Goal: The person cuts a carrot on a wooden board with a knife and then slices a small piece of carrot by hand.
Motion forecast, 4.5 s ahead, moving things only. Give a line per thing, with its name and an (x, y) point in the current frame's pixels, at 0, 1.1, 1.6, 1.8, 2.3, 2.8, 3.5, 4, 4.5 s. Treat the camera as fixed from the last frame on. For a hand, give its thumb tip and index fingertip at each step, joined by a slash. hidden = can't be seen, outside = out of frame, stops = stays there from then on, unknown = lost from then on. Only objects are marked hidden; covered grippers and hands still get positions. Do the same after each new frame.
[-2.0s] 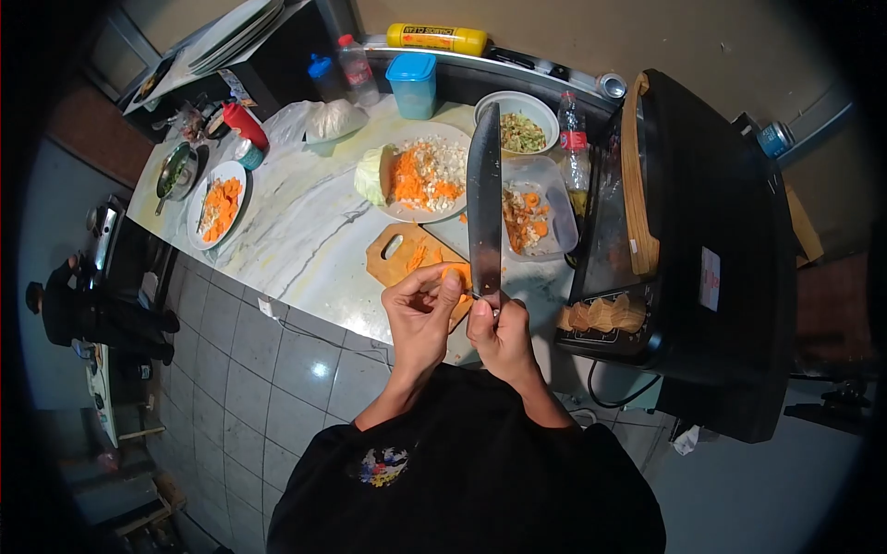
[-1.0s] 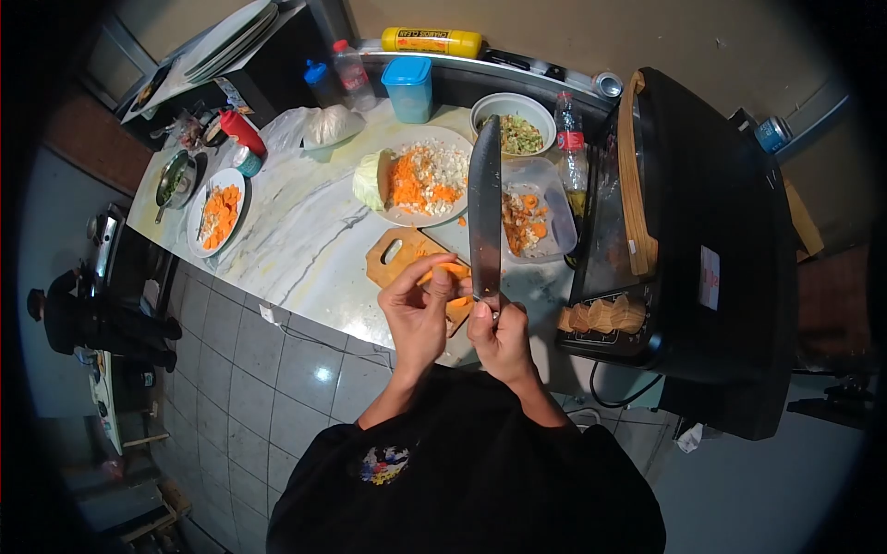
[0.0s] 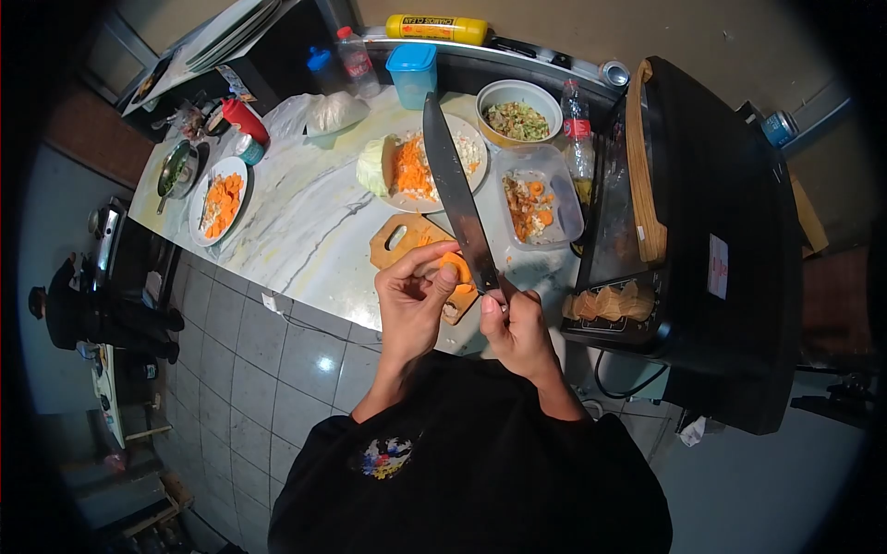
large kitchen knife: (460, 215) (482, 221) (481, 217) (480, 215) (486, 214) (478, 213) (463, 221) (462, 215) (464, 228)
left hand: (454, 269)/(455, 251) (446, 265)/(445, 243) (445, 263)/(446, 239) (446, 264)/(447, 241) (450, 272)/(448, 245) (453, 267)/(452, 241) (453, 265)/(451, 241) (450, 262)/(446, 233) (456, 273)/(459, 256)
right hand: (477, 302)/(487, 307) (470, 298)/(476, 309) (470, 292)/(470, 296) (473, 290)/(471, 295) (471, 294)/(474, 291) (473, 292)/(478, 293) (476, 296)/(474, 287) (472, 295)/(473, 294) (474, 305)/(479, 305)

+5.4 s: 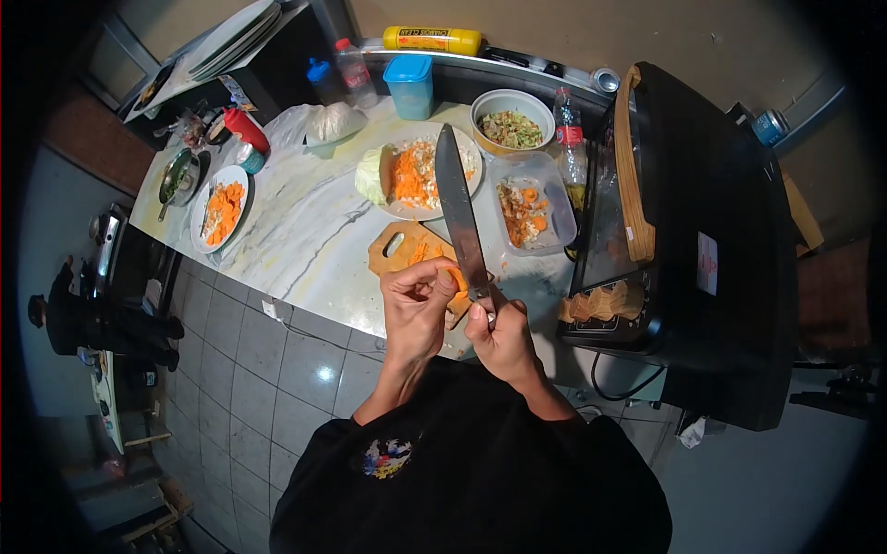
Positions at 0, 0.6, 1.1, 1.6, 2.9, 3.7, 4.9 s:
large kitchen knife: (460, 229) (440, 229) (469, 226) (445, 234) (469, 219) (459, 230) (443, 219)

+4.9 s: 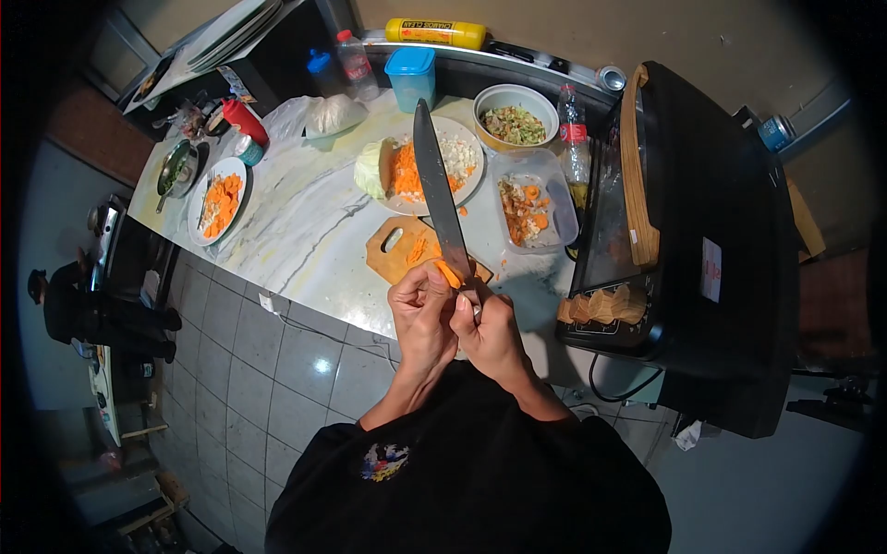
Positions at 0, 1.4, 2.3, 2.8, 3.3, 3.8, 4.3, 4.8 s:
large kitchen knife: (442, 217) (453, 232) (450, 239) (423, 251) (475, 242) (459, 252) stops
small carrot piece: (448, 273) (450, 276) (445, 282) (429, 299) (461, 287) (429, 293) (447, 286) (450, 288)
left hand: (435, 272)/(450, 266) (435, 271)/(453, 269) (432, 272)/(444, 263) (427, 295)/(427, 279) (448, 286)/(455, 259) (428, 289)/(430, 276) (424, 275)/(443, 275) (433, 281)/(449, 260)
right hand: (455, 300)/(464, 310) (457, 310)/(461, 308) (450, 311)/(458, 319) (447, 328)/(458, 333) (461, 320)/(460, 313) (449, 328)/(457, 336) (452, 324)/(456, 320) (467, 328)/(472, 331)

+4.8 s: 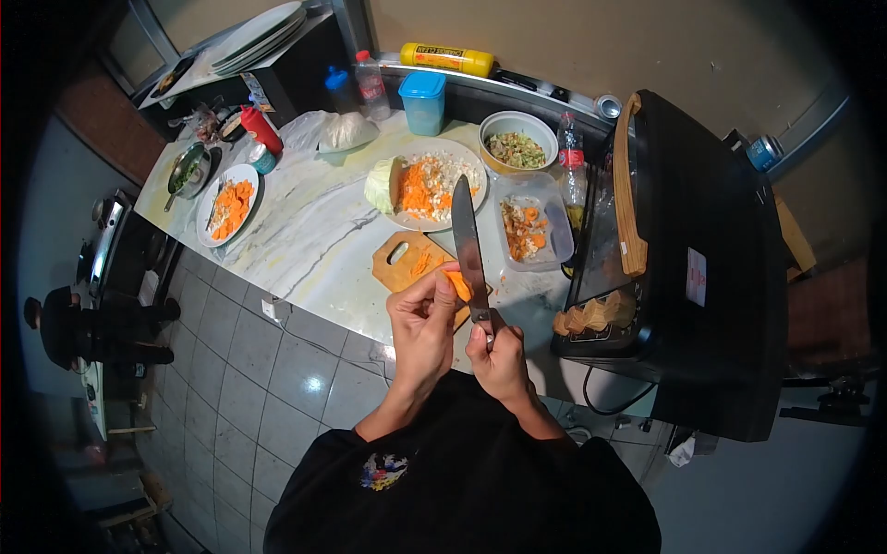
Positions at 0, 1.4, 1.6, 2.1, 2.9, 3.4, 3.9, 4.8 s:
large kitchen knife: (470, 260) (477, 252) (484, 253) (481, 249) (444, 264) (437, 281) (436, 260) (445, 261)
small carrot piece: (459, 285) (468, 283) (467, 283) (469, 286) (445, 299) (441, 311) (428, 291) (444, 289)
left hand: (444, 277)/(459, 261) (459, 274)/(462, 264) (454, 274)/(459, 265) (457, 276)/(462, 268) (435, 294)/(446, 285) (434, 307)/(438, 300) (426, 292)/(425, 277) (439, 288)/(443, 278)
right hand: (471, 328)/(475, 332) (475, 320)/(480, 327) (472, 316)/(477, 326) (473, 317)/(477, 322) (452, 316)/(452, 314) (451, 328)/(450, 335) (443, 318)/(444, 329) (455, 313)/(451, 316)

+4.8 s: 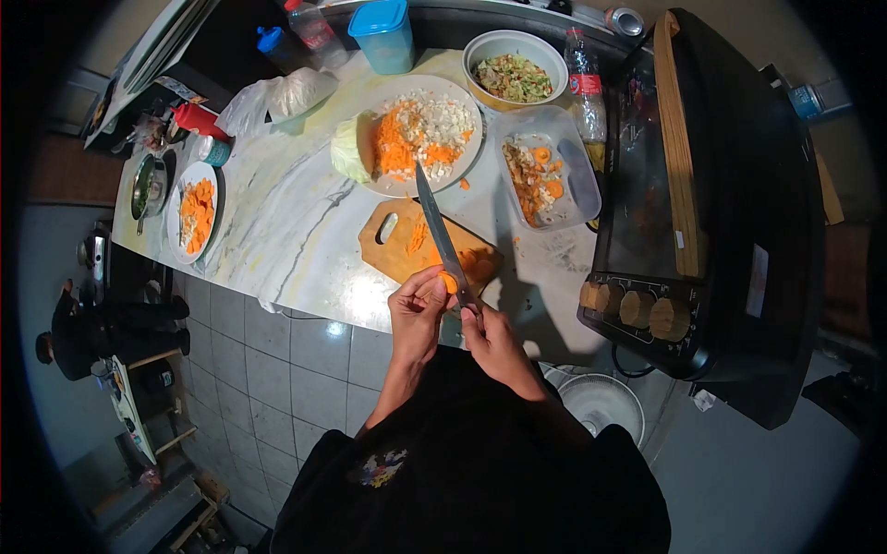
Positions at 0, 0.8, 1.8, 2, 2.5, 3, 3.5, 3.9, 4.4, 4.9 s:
large kitchen knife: (443, 245) (435, 255) (422, 238) (420, 250) (419, 251) (422, 253) (420, 250) (421, 248) (435, 246) (450, 255)
small carrot piece: (448, 283) (442, 291) (434, 275) (427, 272) (433, 279) (434, 279) (430, 276) (435, 276) (439, 271) (431, 270)
left hand: (440, 284)/(444, 267) (440, 291)/(451, 282) (429, 273)/(437, 264) (423, 270)/(432, 261) (428, 278)/(436, 266) (430, 279)/(439, 268) (426, 274)/(435, 264) (429, 274)/(439, 264) (432, 268)/(432, 259) (441, 273)/(432, 259)
right hand: (465, 312)/(460, 311) (454, 311)/(456, 306) (443, 289)/(449, 294) (444, 301)/(449, 303) (443, 299)/(452, 301) (442, 301)/(456, 305) (445, 300)/(457, 304) (443, 295)/(454, 300) (454, 291)/(449, 294) (466, 295)/(473, 311)

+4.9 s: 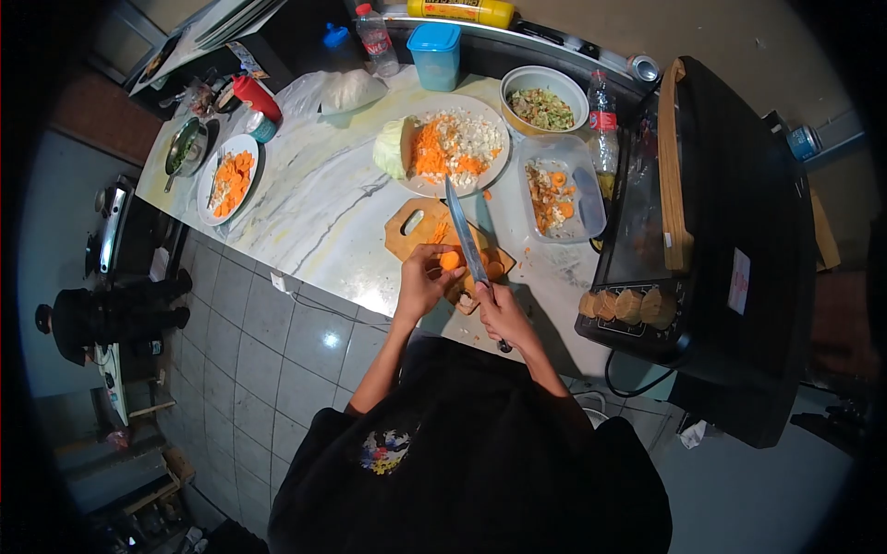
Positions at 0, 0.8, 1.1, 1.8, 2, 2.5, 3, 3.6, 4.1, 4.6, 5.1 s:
large kitchen knife: (468, 249) (481, 251) (483, 253) (481, 255) (478, 254) (478, 257) (471, 260) (460, 268) stops
small carrot piece: (449, 260) (447, 255) (443, 252) (446, 251) (451, 253) (454, 261) (455, 265) (453, 268) (455, 269) (451, 270) (436, 274)
left hand: (458, 263)/(452, 251) (453, 257)/(451, 246) (443, 246)/(441, 241) (436, 246)/(435, 246) (443, 252)/(441, 250) (457, 264)/(449, 258) (448, 276)/(451, 268) (449, 281)/(455, 270) (451, 282)/(456, 271) (447, 285)/(454, 273) (421, 290)/(437, 274)

